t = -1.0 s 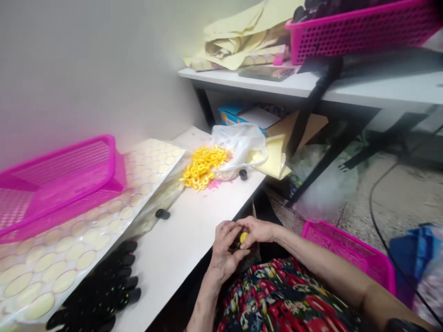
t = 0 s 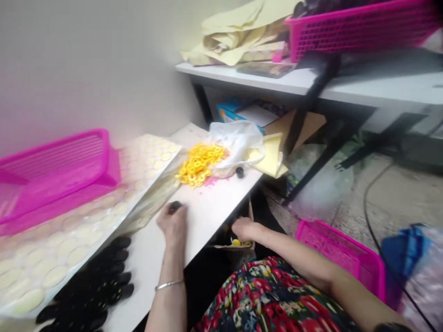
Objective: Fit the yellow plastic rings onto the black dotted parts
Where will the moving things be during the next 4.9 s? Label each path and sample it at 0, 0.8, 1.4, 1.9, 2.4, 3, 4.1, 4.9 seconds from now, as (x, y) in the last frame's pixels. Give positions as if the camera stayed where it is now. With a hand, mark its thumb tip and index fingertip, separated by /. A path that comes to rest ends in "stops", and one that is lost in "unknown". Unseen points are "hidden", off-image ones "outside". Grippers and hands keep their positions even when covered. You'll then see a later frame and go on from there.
black cylindrical part: (174, 207) (196, 207) (191, 201) (180, 192) stops
black dotted part: hidden hidden hidden hidden (124, 298) (155, 267) (200, 217) (197, 219)
left hand: (184, 204)/(179, 202) (203, 210)/(199, 202) (197, 204)/(193, 201) (175, 218)/(167, 214) (134, 293)/(127, 305) (162, 265)/(159, 267) (205, 219)/(201, 216) (203, 221)/(203, 217)
right hand: (241, 236)/(239, 234) (217, 186)/(215, 187) (214, 187)/(215, 187) (215, 188)/(215, 185) (214, 199)/(217, 202) (215, 199)/(216, 202) (217, 189)/(215, 192) (197, 216)/(198, 221)

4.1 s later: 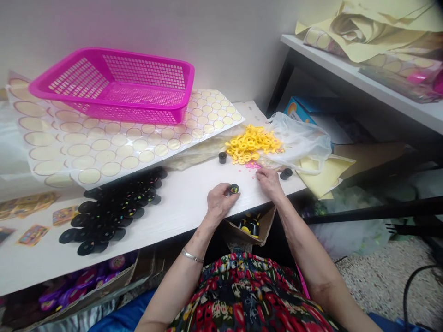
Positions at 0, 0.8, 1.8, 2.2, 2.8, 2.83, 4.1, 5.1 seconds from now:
left hand: (236, 194)/(233, 189) (235, 195)/(235, 191) (235, 194)/(234, 189) (235, 194)/(233, 189) (235, 194)/(233, 189) (235, 194)/(233, 189) (235, 192)/(236, 195) (233, 183)/(235, 187)
right hand: (258, 175)/(253, 176) (235, 188)/(232, 192) (256, 175)/(255, 175) (260, 181)/(257, 184) (254, 159)/(252, 158) (253, 159)/(252, 159) (238, 201)/(233, 194) (236, 182)/(233, 186)

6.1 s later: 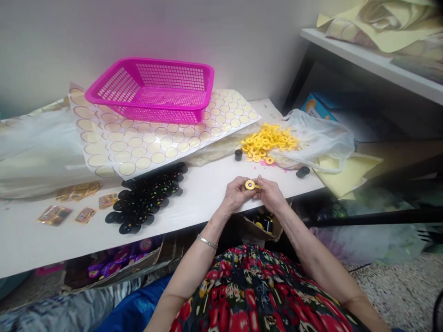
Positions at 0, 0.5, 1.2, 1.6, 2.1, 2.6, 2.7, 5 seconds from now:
black cylindrical part: (238, 155) (238, 155) (238, 155) (238, 155) (238, 155) (242, 164) (244, 169) hidden
black dotted part: (250, 187) (263, 205) (273, 217) (276, 218) (263, 219) hidden hidden hidden
yellow plastic ring: (250, 184) (263, 202) (275, 215) (282, 221) (263, 217) hidden hidden hidden
left hand: (258, 191)/(254, 184) (268, 208)/(267, 199) (276, 222)/(277, 216) (269, 219)/(270, 206) (238, 167)/(231, 159) (249, 168)/(245, 162) (251, 174)/(247, 167) unknown
right hand: (257, 177)/(252, 183) (269, 202)/(258, 196) (269, 220)/(262, 206) (274, 226)/(269, 210) (270, 220)/(266, 218) (273, 179)/(270, 181) (265, 172)/(261, 172) (307, 237)/(311, 232)

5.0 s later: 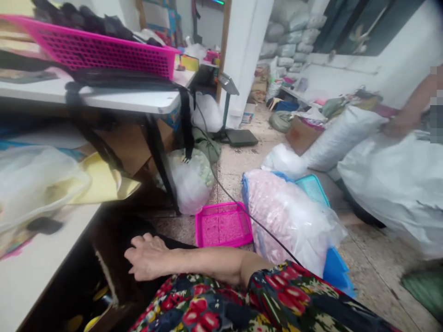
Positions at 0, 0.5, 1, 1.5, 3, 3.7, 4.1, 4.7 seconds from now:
right hand: (126, 274)/(130, 262) (130, 276)/(138, 242) (91, 277)/(92, 260) outside outside outside outside outside

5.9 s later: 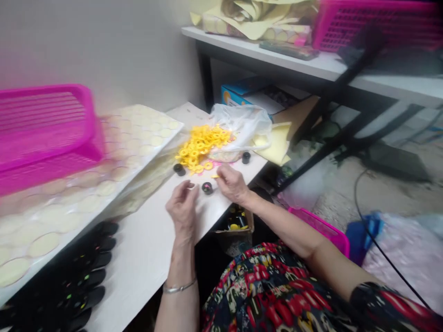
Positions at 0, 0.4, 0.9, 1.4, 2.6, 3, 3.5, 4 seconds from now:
black dotted part: (207, 188) (207, 188) (207, 188) (208, 188) (205, 193) (218, 200) (242, 218) (247, 216)
yellow plastic ring: (217, 178) (216, 187) (217, 173) (208, 185) (205, 189) (220, 198) (244, 217) (248, 212)
left hand: (199, 187)/(194, 181) (215, 186)/(209, 183) (195, 181)/(192, 182) (206, 179)/(202, 187) (204, 185)/(204, 187) (229, 204)/(221, 194) (250, 225)/(249, 213) (254, 220)/(252, 213)
right hand: (220, 176)/(217, 178) (212, 193)/(211, 188) (213, 181)/(214, 172) (206, 192)/(208, 186) (204, 181)/(205, 184) (221, 188)/(221, 193) (245, 213)/(233, 214) (249, 222)/(235, 210)

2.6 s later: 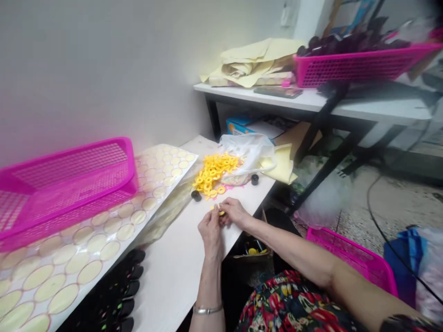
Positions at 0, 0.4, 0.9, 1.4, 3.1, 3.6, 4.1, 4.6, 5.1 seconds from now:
black dotted part: (221, 216) (234, 222) (258, 239) (263, 236) hidden hidden hidden hidden hidden
yellow plastic ring: (221, 212) (235, 220) (260, 237) (262, 232) hidden hidden hidden hidden hidden
black dotted part: hidden hidden hidden hidden hidden outside (159, 318) (176, 264) (215, 237)
black dotted part: hidden hidden hidden hidden hidden outside (160, 299) (180, 249) (181, 248)
left hand: (220, 208)/(220, 211) (244, 226)/(235, 216) (266, 245)/(263, 233) (269, 240)/(267, 233) outside outside (172, 298)/(153, 299) (188, 257)/(172, 255) (220, 240)/(213, 233)
right hand: (219, 205)/(221, 208) (235, 211)/(236, 216) (260, 233)/(248, 235) (265, 242)/(250, 231) (253, 259)/(255, 259) (252, 266)/(252, 266) (246, 249)/(247, 250) (238, 204)/(237, 206) (234, 206)/(233, 210)

